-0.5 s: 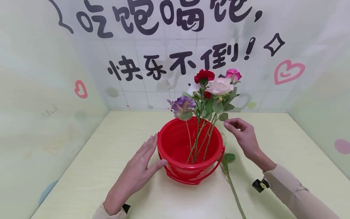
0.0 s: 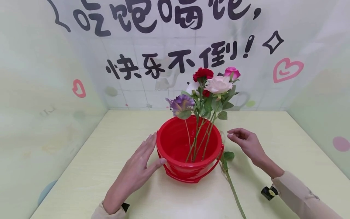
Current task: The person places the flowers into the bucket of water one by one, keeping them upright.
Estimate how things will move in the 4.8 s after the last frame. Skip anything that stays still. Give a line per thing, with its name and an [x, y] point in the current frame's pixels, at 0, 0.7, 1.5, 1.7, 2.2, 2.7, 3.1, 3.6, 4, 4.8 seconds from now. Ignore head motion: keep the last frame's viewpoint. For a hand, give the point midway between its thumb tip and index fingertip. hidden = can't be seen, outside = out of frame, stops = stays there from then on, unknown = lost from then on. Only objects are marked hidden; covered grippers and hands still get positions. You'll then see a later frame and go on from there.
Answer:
cream white rose: [225, 167] [225, 167] [225, 169] [225, 169] [223, 170] [224, 170] [226, 168] [231, 160] [236, 152] [247, 138]
right hand: [223, 135] [224, 156] [219, 165] [217, 165] [217, 167] [219, 168] [219, 165] [225, 157] [229, 151] [242, 134]

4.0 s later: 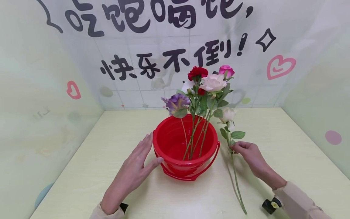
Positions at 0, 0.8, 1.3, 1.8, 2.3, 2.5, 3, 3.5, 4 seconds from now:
cream white rose: [231, 149] [242, 134] [250, 113] [249, 98] [243, 92] [238, 92] [226, 104] [219, 112] [216, 115]
right hand: [225, 148] [237, 131] [247, 112] [244, 96] [239, 91] [233, 91] [220, 104] [212, 111] [210, 115]

